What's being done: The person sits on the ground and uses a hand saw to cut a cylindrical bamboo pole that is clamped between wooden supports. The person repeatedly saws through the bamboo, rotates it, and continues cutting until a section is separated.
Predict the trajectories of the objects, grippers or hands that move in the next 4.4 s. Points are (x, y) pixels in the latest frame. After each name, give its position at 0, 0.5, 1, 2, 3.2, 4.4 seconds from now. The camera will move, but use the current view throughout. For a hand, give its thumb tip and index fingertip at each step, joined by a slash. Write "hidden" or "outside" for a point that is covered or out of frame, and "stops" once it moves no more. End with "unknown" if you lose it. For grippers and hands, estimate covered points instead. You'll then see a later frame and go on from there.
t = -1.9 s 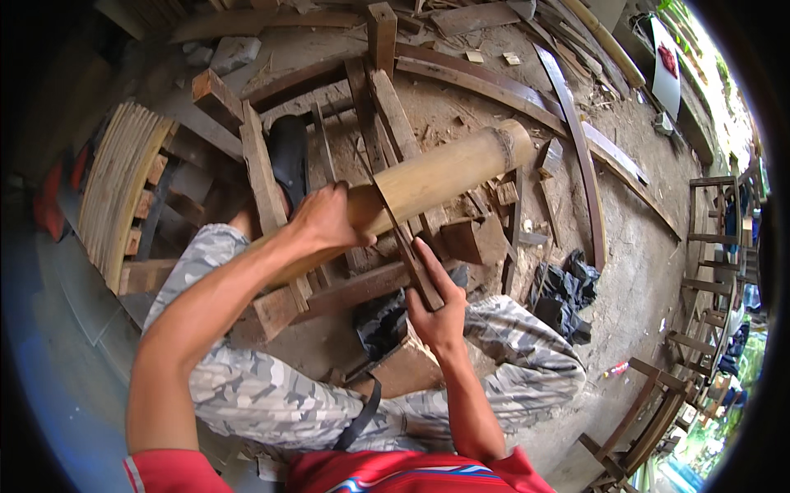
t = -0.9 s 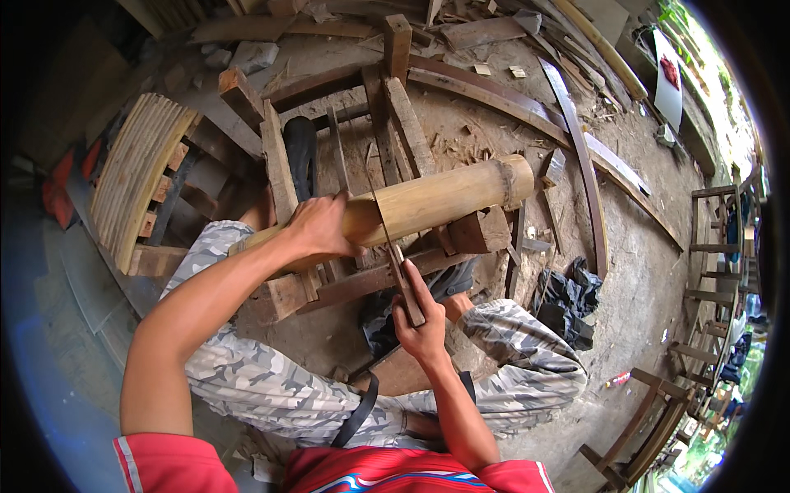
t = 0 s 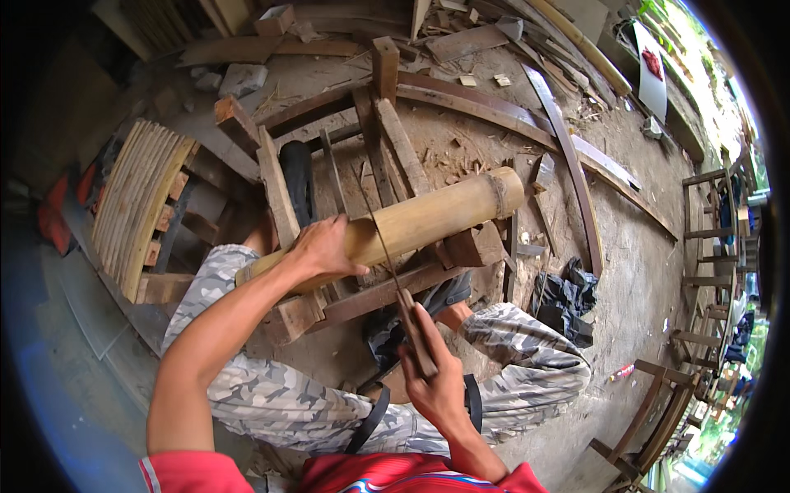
bamboo pole section: (385, 232) (383, 235) (386, 227) (409, 220) (399, 229) (375, 195)
hand saw with wooden handle: (393, 271) (390, 297) (383, 264) (614, 334) (526, 222) (530, 222)
machete: (511, 249) (511, 249) (511, 249) (511, 249) hidden (520, 213)
left hand: (360, 271)/(339, 222) (364, 271)/(340, 224) (363, 269)/(341, 222) (392, 251)/(368, 208) (372, 212)/(362, 219) (335, 207)/(352, 177)
right hand: (403, 351)/(418, 303) (427, 390)/(431, 348) (394, 308)/(409, 263) (530, 364)/(560, 335) (495, 264)/(500, 267) (536, 241)/(531, 243)

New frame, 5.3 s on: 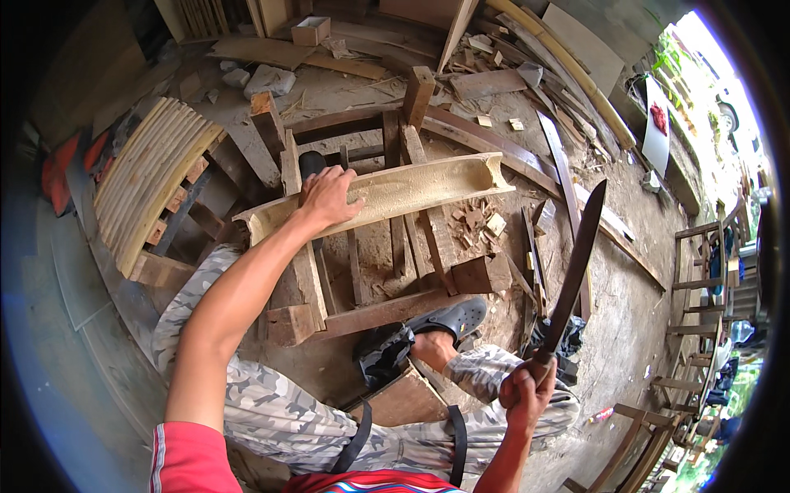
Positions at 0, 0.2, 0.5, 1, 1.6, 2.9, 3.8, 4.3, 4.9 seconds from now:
bamboo pole section: (377, 195) (381, 194) (380, 194) (384, 204) (391, 219) (393, 252) stops
machete: (571, 283) (514, 284) (455, 294) (449, 298) (452, 294) (408, 291) (393, 298) (391, 285) (383, 268)
left hand: (361, 202)/(348, 176) (369, 202)/(351, 173) (371, 206)/(350, 174) (376, 199)/(368, 190) (386, 242)/(382, 212) (368, 260)/(351, 219) (433, 205)/(415, 154) (426, 211)/(401, 164) (397, 348)/(419, 354)
right hand: (519, 371)/(538, 353) (483, 378)/(499, 364) (445, 376)/(457, 362) (440, 378)/(452, 367) (440, 376)/(453, 364) (412, 364)/(424, 350) (402, 365)/(415, 359) (399, 362)/(412, 354) (421, 372)/(415, 349)

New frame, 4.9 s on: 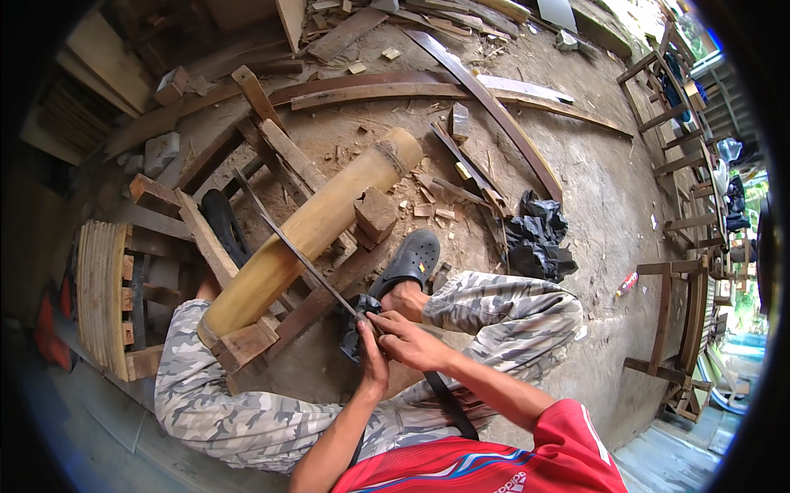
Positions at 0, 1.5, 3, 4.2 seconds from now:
machete: (302, 259) (338, 266) (334, 261) (334, 259)
claw hammer: hidden (494, 192) (297, 230) (333, 239)
left hand: (353, 324)/(384, 319) (408, 319)/(409, 342) (405, 322)/(401, 334) (398, 323)/(400, 339)
right hand: (382, 338)/(371, 317) (483, 207)/(476, 214) (304, 255)/(312, 234) (327, 259)/(343, 254)

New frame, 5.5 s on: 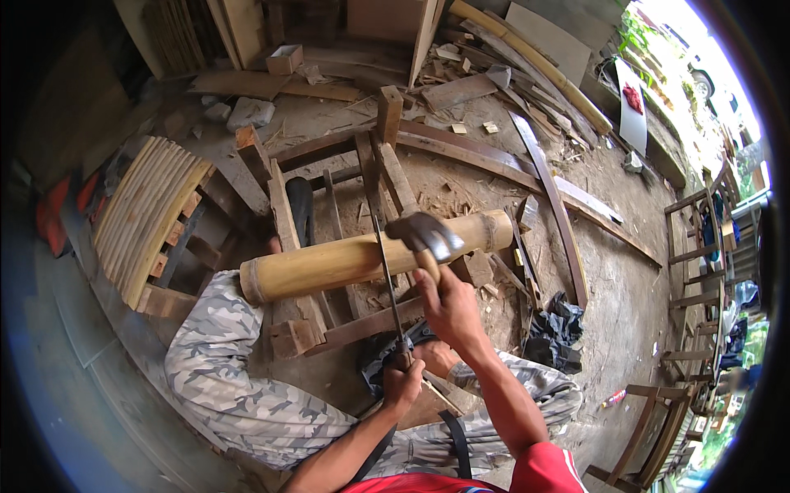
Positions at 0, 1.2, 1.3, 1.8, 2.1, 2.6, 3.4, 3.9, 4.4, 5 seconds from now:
bamboo pole section: (377, 255) (377, 255) (377, 255) (377, 255) (377, 255) (377, 255) (372, 212) (371, 210) (387, 210) (396, 237)
machete: (389, 286) (385, 302) (370, 296) (465, 293) (530, 306) (518, 304) (512, 305) (514, 308) (497, 297) (496, 306)
claw hammer: (427, 259) (497, 313) (483, 317) (485, 315) (483, 308) stops
left hand: (421, 361)/(418, 371) (368, 347)/(382, 351) (366, 352)/(378, 353) (445, 389)/(434, 380) (488, 377)/(477, 352) (437, 354)/(424, 318) (322, 216)/(333, 199) (357, 220)/(337, 199) (349, 213)/(347, 203) (366, 273)/(359, 224)
right hand: (416, 274)/(430, 286) (486, 318)/(487, 330) (474, 327)/(480, 337) (480, 322)/(489, 318) (496, 363)/(480, 351) (504, 335)/(500, 338) (495, 330)/(494, 336) (498, 331)/(497, 339) (488, 330)/(498, 328) (523, 304)/(538, 296)

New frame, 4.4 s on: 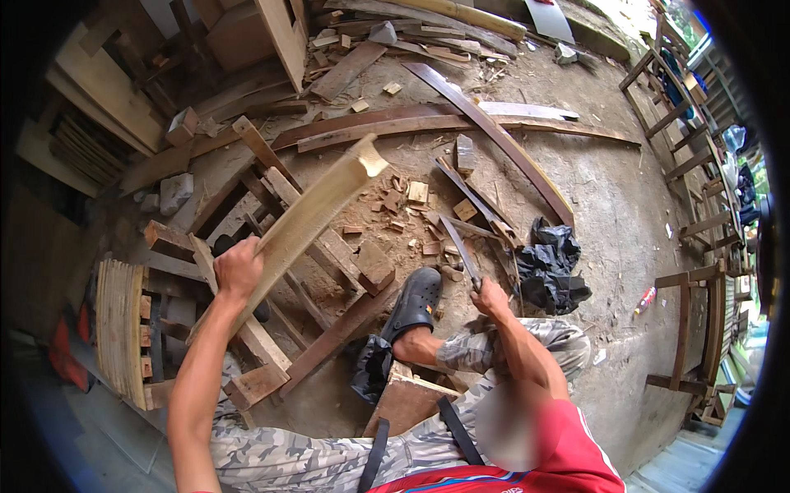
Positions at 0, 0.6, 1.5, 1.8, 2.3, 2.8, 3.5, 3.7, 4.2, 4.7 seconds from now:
bamboo pole section: (294, 232) (308, 258) (319, 277) (324, 276) (326, 273) (315, 279) (321, 273) (318, 271) (314, 277) (318, 284)
hand saw with wooden handle: (476, 202) (473, 199) (471, 180) (336, 275) (286, 340) (281, 352) (285, 360) (290, 353) (272, 346) (250, 327)
left hand: (262, 252)/(258, 243) (298, 302)/(269, 261) (306, 271)/(294, 269) (323, 310)/(295, 269) (300, 278)/(288, 282) (284, 271)/(278, 291) (291, 265)/(285, 284) (290, 263)/(286, 281) (288, 265)/(285, 296) (286, 274)/(279, 305)
right hand: (471, 293)/(483, 286) (501, 249)/(514, 234) (513, 223)/(515, 230) (447, 360)/(455, 348) (393, 385)/(400, 379) (382, 397)/(390, 365) (375, 396)/(377, 359) (378, 391)/(382, 354) (383, 398)/(380, 363) (376, 401)/(368, 365)

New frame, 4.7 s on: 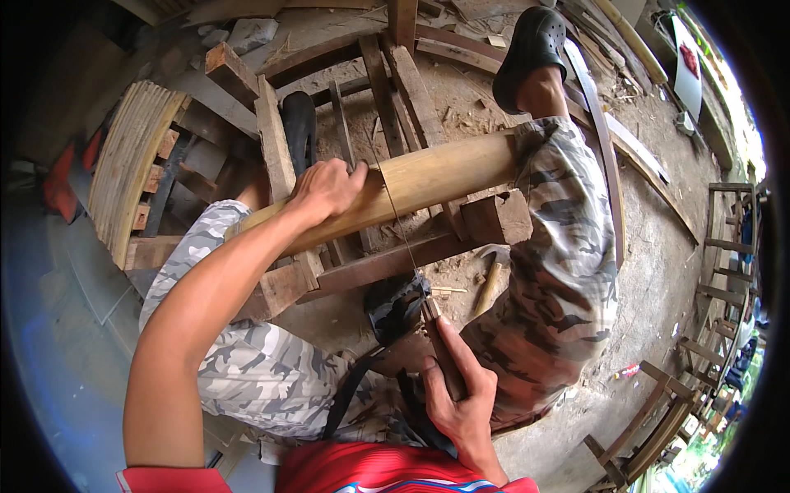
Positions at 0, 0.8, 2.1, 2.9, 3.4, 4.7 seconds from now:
bamboo pole section: (389, 191) (373, 187) (384, 187) (383, 192) (386, 189) (387, 181)
hand saw with wooden handle: (409, 253) (424, 251) (396, 221) (396, 205) (400, 234) (394, 206)
left hand: (362, 164)/(334, 194) (370, 231)/(352, 157) (345, 228)/(331, 168) (349, 236)/(339, 175) (352, 234)/(340, 172) (347, 228)/(336, 168)
right hand: (430, 361)/(441, 320) (450, 359)/(462, 315) (414, 300)/(419, 248) (410, 288)/(420, 243) (411, 316)/(423, 270) (411, 274)/(420, 225)

